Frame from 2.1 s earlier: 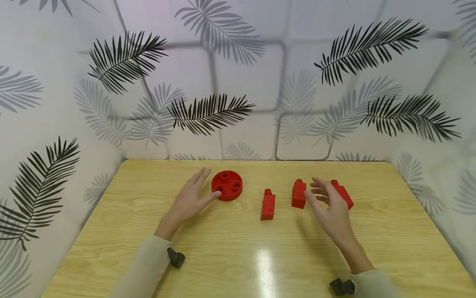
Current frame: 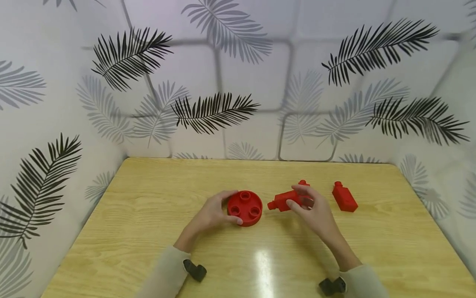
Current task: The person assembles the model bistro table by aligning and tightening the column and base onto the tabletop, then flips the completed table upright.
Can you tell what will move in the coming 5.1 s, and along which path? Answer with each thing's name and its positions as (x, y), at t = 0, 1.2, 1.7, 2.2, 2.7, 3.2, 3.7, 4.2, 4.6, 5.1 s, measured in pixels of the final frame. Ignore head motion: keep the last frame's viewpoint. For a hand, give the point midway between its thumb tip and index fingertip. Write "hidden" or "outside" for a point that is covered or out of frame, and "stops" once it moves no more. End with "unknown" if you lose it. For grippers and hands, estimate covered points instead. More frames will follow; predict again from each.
round red tabletop with three sockets: (245, 208) (253, 213) stops
red square table leg: (285, 201) (275, 206) (270, 209) (267, 212) (267, 209) (267, 206) (268, 205) (269, 205) (270, 208) (269, 212)
left hand: (242, 202) (249, 207) stops
right hand: (286, 191) (272, 200) (269, 202) (265, 206) (264, 205) (263, 201) (263, 199) (265, 200) (267, 203) (266, 207)

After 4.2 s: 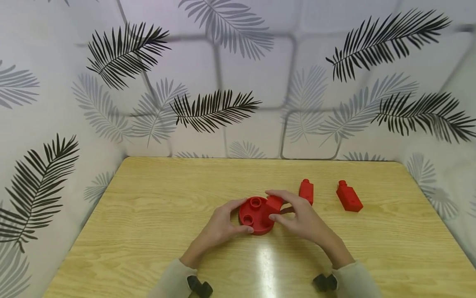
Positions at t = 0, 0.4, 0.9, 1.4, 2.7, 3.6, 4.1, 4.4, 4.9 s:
right hand: (267, 201) (269, 204) (268, 208) (270, 208) (268, 201) (272, 210) (271, 210) (276, 200) (299, 183)

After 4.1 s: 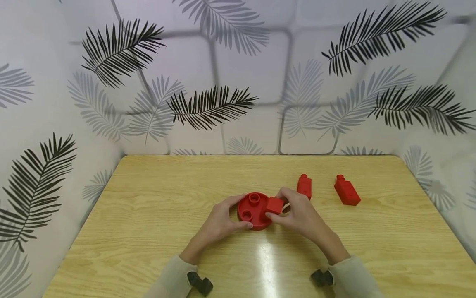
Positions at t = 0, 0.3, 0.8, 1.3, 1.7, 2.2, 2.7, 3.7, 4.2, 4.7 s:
round red tabletop with three sockets: (255, 211) (256, 211) (258, 212) (261, 209) (260, 203) (262, 202) stops
red square table leg: (273, 207) (272, 208) (272, 208) (272, 207) (267, 208) (262, 208) (253, 203) stops
red square table leg: (304, 187) (304, 187) (304, 187) (303, 189) (305, 187) (301, 183) (291, 187) (278, 202) (276, 204) (274, 203)
left hand: (250, 205) (249, 202) (264, 201) (276, 200) (267, 203) (265, 204) (254, 196) stops
right hand: (269, 206) (274, 196) (297, 179) (299, 181) (303, 182) (300, 174) (289, 177) (274, 195) (273, 199) (269, 199)

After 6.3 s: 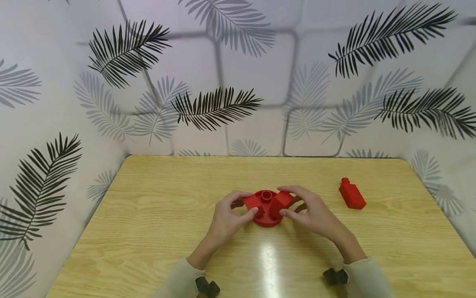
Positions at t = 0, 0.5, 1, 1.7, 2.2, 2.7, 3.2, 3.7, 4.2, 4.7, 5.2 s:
red square table leg: (254, 204) (254, 204) (254, 204) (253, 204) (252, 203) (251, 199) (250, 195) (249, 191) (252, 185) (255, 183) (259, 184)
red square table leg: (280, 203) (283, 205) (283, 206) (281, 206) (280, 208) (280, 206) (281, 206) (275, 209) (259, 210) (255, 207) (255, 207)
red square table leg: (352, 195) (352, 195) (352, 195) (352, 195) (352, 195) (352, 195) (352, 195) (353, 194) (347, 189) (336, 187) (315, 190)
left hand: (255, 198) (255, 198) (255, 198) (254, 197) (257, 196) (278, 201) (284, 200) (275, 203) (265, 204) (260, 203) (261, 203)
right hand: (278, 196) (281, 201) (280, 203) (279, 203) (288, 194) (326, 182) (345, 184) (345, 193) (341, 182) (330, 180) (312, 183)

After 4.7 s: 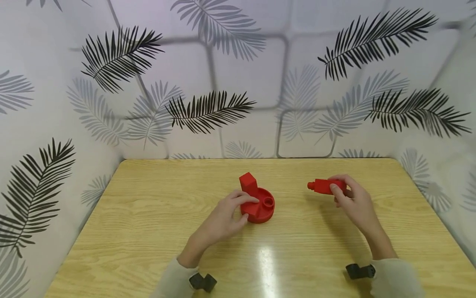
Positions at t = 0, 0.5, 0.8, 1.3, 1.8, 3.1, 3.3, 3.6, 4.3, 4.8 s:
red square table leg: (249, 185) (253, 185) (261, 187) stops
red square table leg: (326, 186) (307, 190) (295, 194) (287, 202) (283, 201) (277, 206) (277, 206) (274, 205) stops
right hand: (323, 180) (305, 183) (296, 186) (285, 194) (279, 196) (275, 202) (275, 202) (272, 200) stops

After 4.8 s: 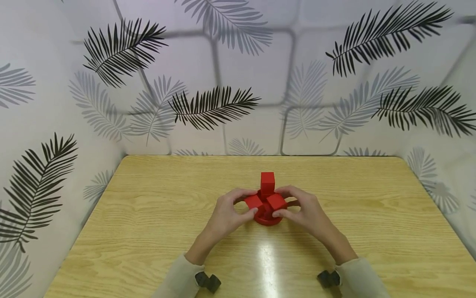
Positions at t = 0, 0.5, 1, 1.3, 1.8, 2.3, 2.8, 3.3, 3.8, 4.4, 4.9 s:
red square table leg: (276, 204) (277, 202) (279, 201) (282, 200) (284, 203) (286, 206) (286, 206) (285, 207) (285, 207) (284, 206) (285, 200)
right hand: (273, 199) (271, 196) (276, 195) (278, 193) (281, 198) (281, 202) stops

